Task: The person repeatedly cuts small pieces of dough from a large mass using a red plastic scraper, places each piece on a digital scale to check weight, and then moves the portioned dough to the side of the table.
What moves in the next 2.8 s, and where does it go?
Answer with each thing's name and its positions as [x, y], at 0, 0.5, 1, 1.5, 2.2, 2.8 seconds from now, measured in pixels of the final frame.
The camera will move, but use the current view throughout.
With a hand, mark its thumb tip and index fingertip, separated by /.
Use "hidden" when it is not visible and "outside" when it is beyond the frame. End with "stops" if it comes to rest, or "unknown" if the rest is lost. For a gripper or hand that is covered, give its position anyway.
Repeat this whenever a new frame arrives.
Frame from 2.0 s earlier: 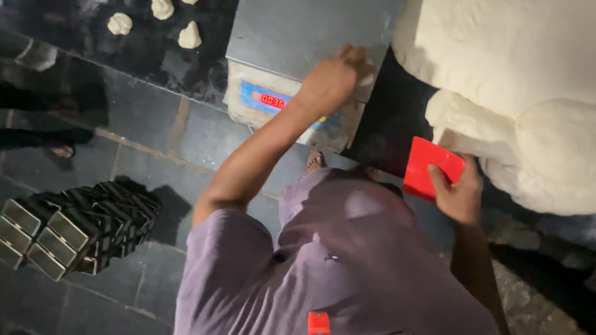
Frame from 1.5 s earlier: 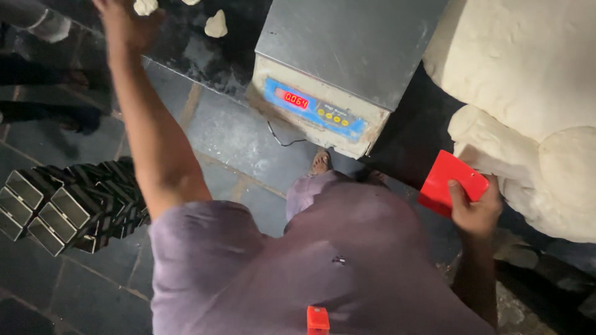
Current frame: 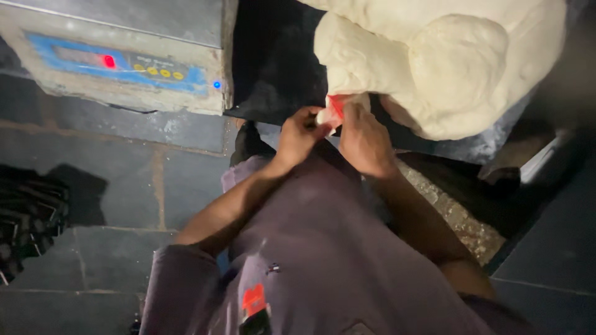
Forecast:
red plastic scraper: [337, 106] [347, 106] [393, 128] [414, 144] [381, 116] [326, 119]
small dough piece: [327, 117] [244, 59] outside hidden hidden hidden
small dough piece: hidden hidden hidden hidden [281, 89] [299, 97]
left hand: [330, 125]/[321, 109] [237, 84]/[230, 56] outside [374, 115]/[376, 100] [268, 124]/[283, 112] [294, 118]/[294, 75]
right hand: [345, 119]/[348, 106] [345, 101]/[359, 86] [394, 121]/[409, 120] [417, 145]/[433, 137] [380, 108]/[394, 108] [325, 115]/[337, 105]

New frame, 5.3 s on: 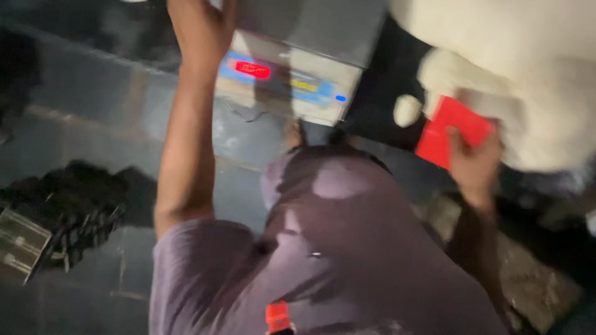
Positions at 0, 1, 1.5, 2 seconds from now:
red plastic scraper: [452, 132] [391, 98] [439, 124] [412, 130]
left hand: [230, 1]/outside [363, 107]/[370, 89] unknown
right hand: [453, 128]/[471, 118] [396, 95]/[410, 79] [443, 115]/[458, 113] [412, 134]/[424, 124]

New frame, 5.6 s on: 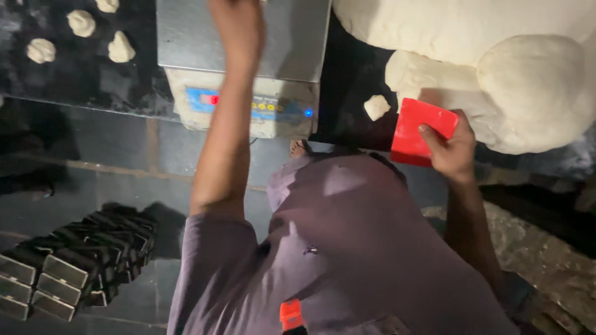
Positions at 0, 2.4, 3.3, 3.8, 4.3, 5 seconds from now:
red plastic scraper: [423, 133] [446, 133] [469, 130] [438, 124] [447, 126] [411, 111]
small dough piece: [376, 107] [376, 107] [320, 74] [247, 40] stops
tiny dough scrap: hidden [343, 106] [343, 106] [343, 106] [334, 96] [321, 82]
left hand: [272, 1]/[270, 3] [119, 33]/[113, 30] [314, 85]/[309, 53] [228, 38]/[218, 30] [343, 96]/[353, 77] [350, 105]/[349, 86]
right hand: [423, 125]/[433, 120] [448, 126]/[461, 117] [473, 122]/[489, 118] [438, 118]/[451, 114] [447, 122]/[462, 119] [422, 116]/[424, 112]

